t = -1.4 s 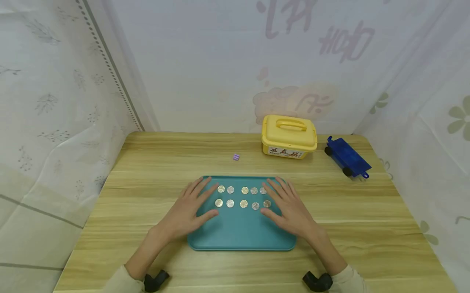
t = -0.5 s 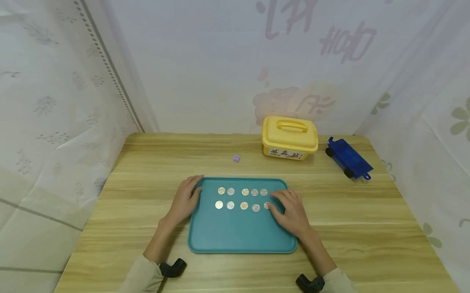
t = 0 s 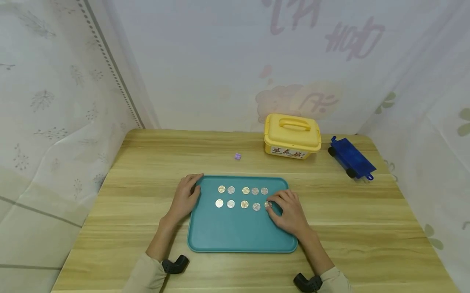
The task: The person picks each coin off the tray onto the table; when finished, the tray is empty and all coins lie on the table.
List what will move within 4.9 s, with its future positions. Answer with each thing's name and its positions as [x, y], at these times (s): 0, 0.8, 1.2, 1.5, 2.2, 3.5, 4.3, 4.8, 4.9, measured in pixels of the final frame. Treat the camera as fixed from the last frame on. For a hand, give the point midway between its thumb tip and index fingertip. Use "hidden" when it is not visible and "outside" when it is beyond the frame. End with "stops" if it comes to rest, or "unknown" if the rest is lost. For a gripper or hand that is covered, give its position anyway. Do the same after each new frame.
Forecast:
silver coin: [268, 204] [269, 204] [272, 200] [280, 192] [307, 181] stops
right hand: [262, 206] [262, 206] [266, 202] [275, 194] [303, 181] [302, 181] [304, 181] [301, 182] [298, 183]

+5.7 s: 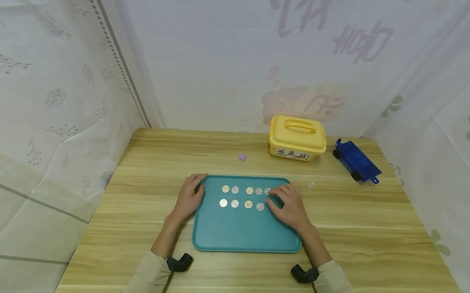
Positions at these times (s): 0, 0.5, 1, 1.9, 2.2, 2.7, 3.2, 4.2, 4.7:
silver coin: [260, 207] [260, 206] [261, 205] [260, 204] [260, 202] [265, 199] [316, 183] [323, 186] [322, 186]
right hand: [263, 199] [254, 208] [254, 208] [254, 207] [257, 204] [262, 201] [312, 184] [325, 186] [323, 187]

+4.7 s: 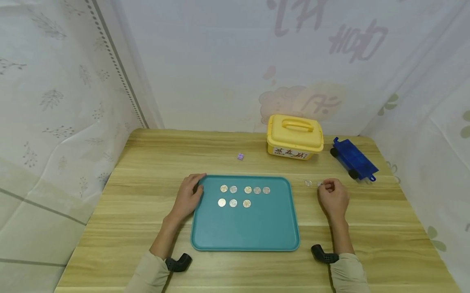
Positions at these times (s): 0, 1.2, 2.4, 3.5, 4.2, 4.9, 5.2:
gold coin: [247, 203] [247, 203] [247, 203] [247, 204] [248, 203] [267, 187] [297, 177]
right hand: [321, 185] [320, 185] [257, 196] [241, 205] [241, 207] [263, 186] [293, 176]

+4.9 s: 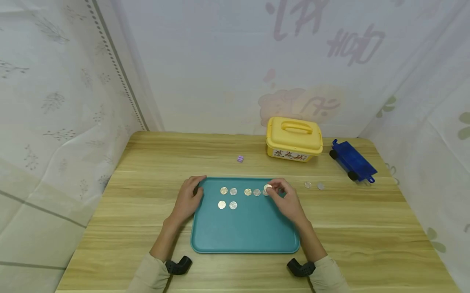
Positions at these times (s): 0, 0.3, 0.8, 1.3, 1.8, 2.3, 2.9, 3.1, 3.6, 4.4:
gold coin: [267, 189] [297, 178] [297, 180] [295, 183] stops
right hand: [263, 188] [292, 178] [293, 180] [290, 181] [290, 182] [290, 182] [293, 181] [293, 181] [278, 182] [225, 205]

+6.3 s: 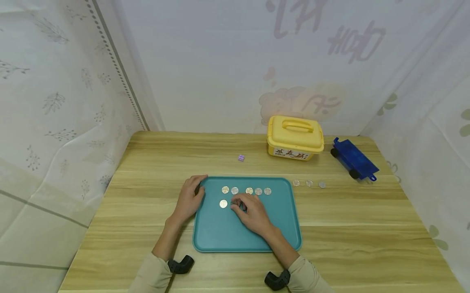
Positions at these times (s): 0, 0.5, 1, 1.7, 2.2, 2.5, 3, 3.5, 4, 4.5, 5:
silver coin: [234, 202] [236, 200] [268, 188] [324, 182] [336, 186] stops
right hand: [226, 206] [228, 205] [260, 188] [320, 181] [334, 185] [332, 185] [332, 185] [333, 185] [331, 184] [293, 185] [252, 194]

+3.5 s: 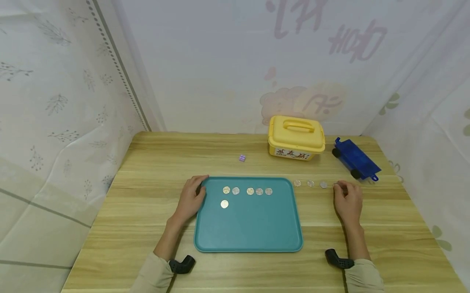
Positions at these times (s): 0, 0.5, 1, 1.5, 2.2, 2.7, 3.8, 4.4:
right hand: [335, 185] [332, 184] [294, 185] [253, 195] [217, 204] stops

